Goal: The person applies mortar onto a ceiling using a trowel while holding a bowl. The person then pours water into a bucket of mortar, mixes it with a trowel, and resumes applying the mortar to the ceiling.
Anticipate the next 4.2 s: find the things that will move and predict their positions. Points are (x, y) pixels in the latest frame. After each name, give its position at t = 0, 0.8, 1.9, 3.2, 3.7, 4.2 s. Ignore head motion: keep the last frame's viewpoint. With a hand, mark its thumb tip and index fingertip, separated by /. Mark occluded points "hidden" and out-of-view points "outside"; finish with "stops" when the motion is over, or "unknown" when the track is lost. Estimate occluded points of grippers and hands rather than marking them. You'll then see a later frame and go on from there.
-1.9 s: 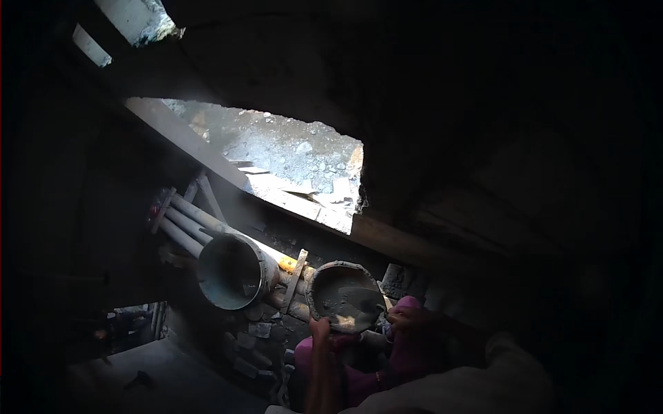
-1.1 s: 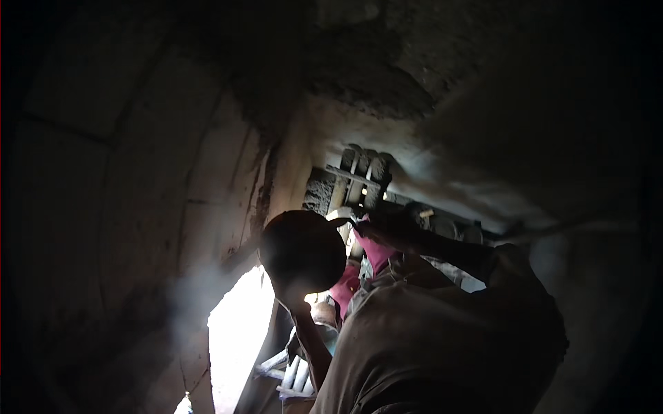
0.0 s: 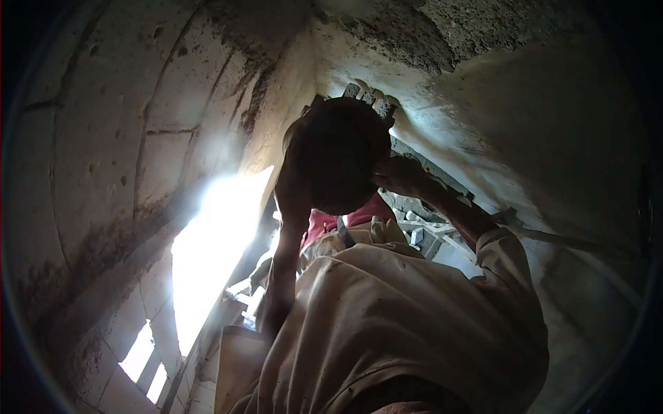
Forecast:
small round mortar bucket: (338, 155) (305, 154) (347, 143) (339, 135) (355, 131) (338, 149)
pointed steel trowel: (347, 174) (387, 177) (355, 170) (469, 42) (357, 158) (354, 162)
left hand: (303, 180)/(301, 168) (290, 196)/(288, 185) (315, 165)/(312, 134) (302, 166)/(298, 142) (316, 149)/(317, 113) (303, 175)/(297, 149)
right hand: (376, 182)/(378, 175) (450, 179)/(438, 163) (378, 165)/(387, 175) (514, 98)/(511, 78) (380, 168)/(384, 167) (421, 192)/(411, 169)

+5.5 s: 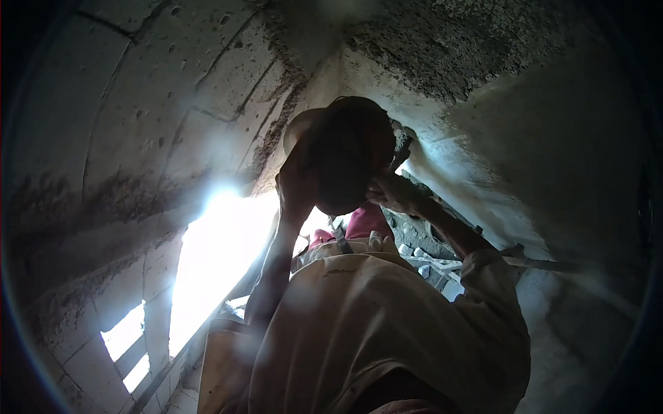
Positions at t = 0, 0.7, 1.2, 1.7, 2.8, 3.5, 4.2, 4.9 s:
small round mortar bucket: (341, 152) (315, 169) (335, 118) (328, 147) (326, 149) (316, 128) (299, 171) (324, 144)
pointed steel trowel: (347, 186) (383, 98) (417, 13) (344, 179) hidden (338, 153) (314, 178) outside
left hand: (307, 175)/(305, 143) (291, 195)/(290, 185) (306, 147)/(297, 131) (303, 162)/(290, 143) (304, 182)/(295, 169) (288, 156)/(278, 123) (281, 203)/(267, 182) (302, 173)/(289, 160)
right hand: (374, 178)/(382, 184) (431, 118)/(420, 116) (487, 50)/(479, 29) (367, 175)/(370, 181) outside (371, 150)/(370, 144) (377, 168)/(362, 151) outside

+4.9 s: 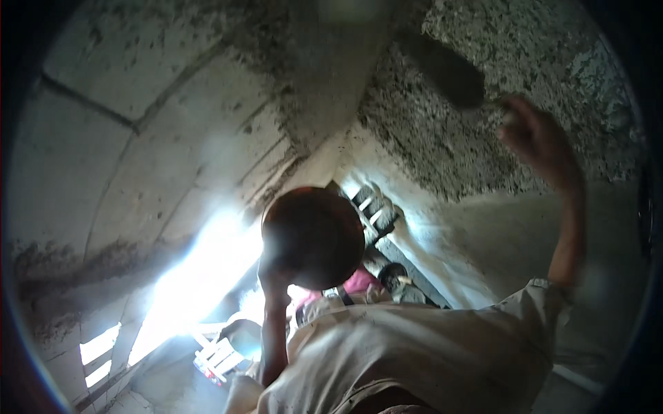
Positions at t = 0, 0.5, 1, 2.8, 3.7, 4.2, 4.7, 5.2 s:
small round mortar bucket: (312, 238) (302, 246) (288, 265) (318, 256) (339, 231) (302, 230) (305, 235) (317, 240)
pointed steel trowel: (451, 75) (322, 252) (299, 295) (312, 286) (562, 103) (319, 240) (323, 240) (327, 240)
left hand: (285, 262)/(276, 245) (276, 267)/(271, 239) (253, 284)/(252, 265) (278, 267)/(279, 242) (298, 250)/(293, 231) (273, 238)/(270, 207) (264, 244)/(260, 220) (292, 249)/(286, 219)
right hand: (501, 133)/(501, 116) (341, 269)/(348, 266) (362, 311)/(354, 287) (350, 285)/(351, 289) (589, 150)/(593, 128) (357, 238)/(361, 220) (327, 245)/(329, 233) (364, 243)/(367, 243)

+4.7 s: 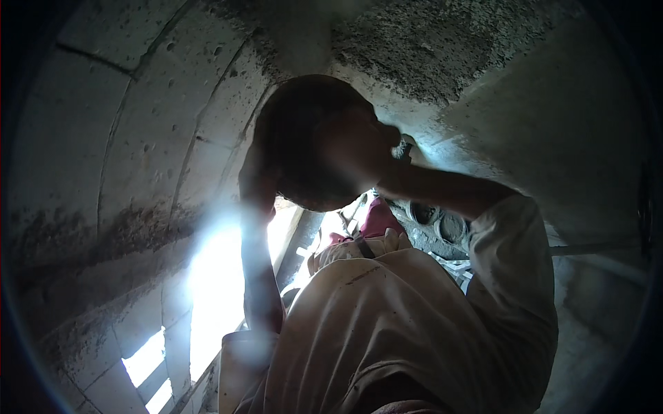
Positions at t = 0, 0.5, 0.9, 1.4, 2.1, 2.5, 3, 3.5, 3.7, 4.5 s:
small round mortar bucket: (314, 142) (327, 139) (339, 154) (322, 152) (352, 149) (350, 136) (306, 162) (328, 166) (339, 161) (349, 193)
pointed steel trowel: (335, 148) (339, 146) (344, 189) (335, 163) (484, 26) (413, 93) (332, 168) (349, 174) (358, 179) (363, 223)
left hand: (277, 162)/(267, 145) (305, 153)/(291, 131) (309, 171)/(311, 138) (288, 177)/(287, 163) (321, 167)/(322, 162) (322, 138)/(312, 128) (278, 174)/(267, 161) (304, 179)/(287, 165) (322, 176)/(308, 157) (341, 197)/(338, 185)
right hand: (338, 140)/(335, 127) (375, 137)/(377, 135) (370, 187)/(369, 184) (383, 169)/(383, 176) (494, 32)/(488, 26) (459, 129)/(456, 119) (375, 199)/(368, 167) (386, 178)/(383, 148) (389, 177)/(391, 172) (392, 231)/(392, 222)

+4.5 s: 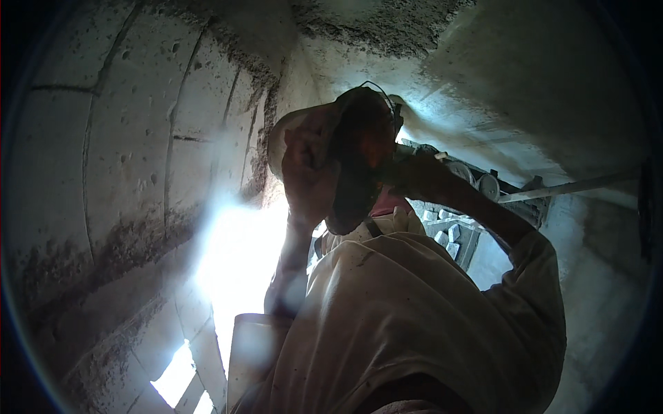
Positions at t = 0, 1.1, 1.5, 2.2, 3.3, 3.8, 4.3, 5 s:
small round mortar bucket: (337, 153) (348, 124) (360, 121) (324, 125) (300, 88) (308, 80) (349, 73) (334, 90)
pointed steel trowel: (363, 186) (392, 146) outside (464, 42) (467, 18) (410, 74) (364, 95) (349, 98)
left hand: (329, 160)/(322, 147) (310, 143)/(301, 137) (320, 127)/(306, 125) (306, 140)/(288, 134) (273, 107)/(257, 113) (276, 96)/(263, 94) (315, 89)/(294, 73) (306, 105)/(297, 89)
right hand: (396, 189)/(393, 180) (468, 150)/(457, 131) (519, 11)/(515, 11) (487, 65)/(492, 59) (484, 25)/(477, 24) (432, 132)/(433, 115) (389, 128)/(391, 96) (381, 125)/(379, 101)

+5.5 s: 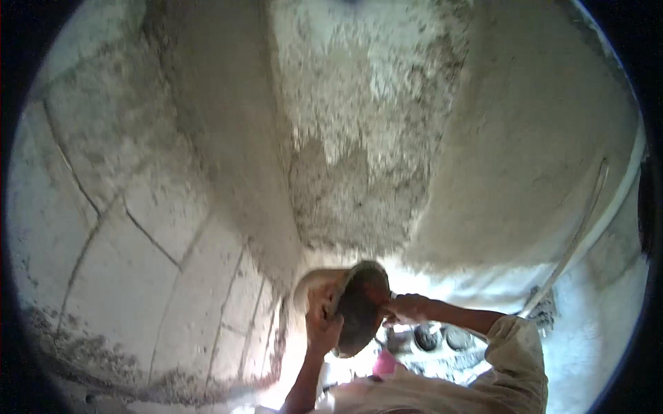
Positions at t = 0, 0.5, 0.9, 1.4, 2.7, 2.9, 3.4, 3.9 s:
small round mortar bucket: (346, 306) (327, 284) (311, 274) (294, 320) (318, 276) (323, 296) (335, 300) (317, 303)
pointed steel trowel: (360, 314) (345, 303) (322, 293) (276, 282) (341, 264) (335, 298) (330, 336) (325, 326)
left hand: (335, 317)/(328, 309) (313, 308)/(300, 295) (294, 301)/(278, 297) (263, 349)/(242, 337) (292, 286)/(281, 273) (307, 306)/(293, 299) (323, 309)/(310, 294) (292, 322)/(275, 315)
right hand: (386, 326)/(386, 317) (377, 303)/(377, 295) (366, 283)/(365, 277) (342, 253)/(331, 240) (385, 281)/(371, 264) (361, 287)/(367, 287) (359, 341)/(353, 332) (355, 323)/(361, 326)

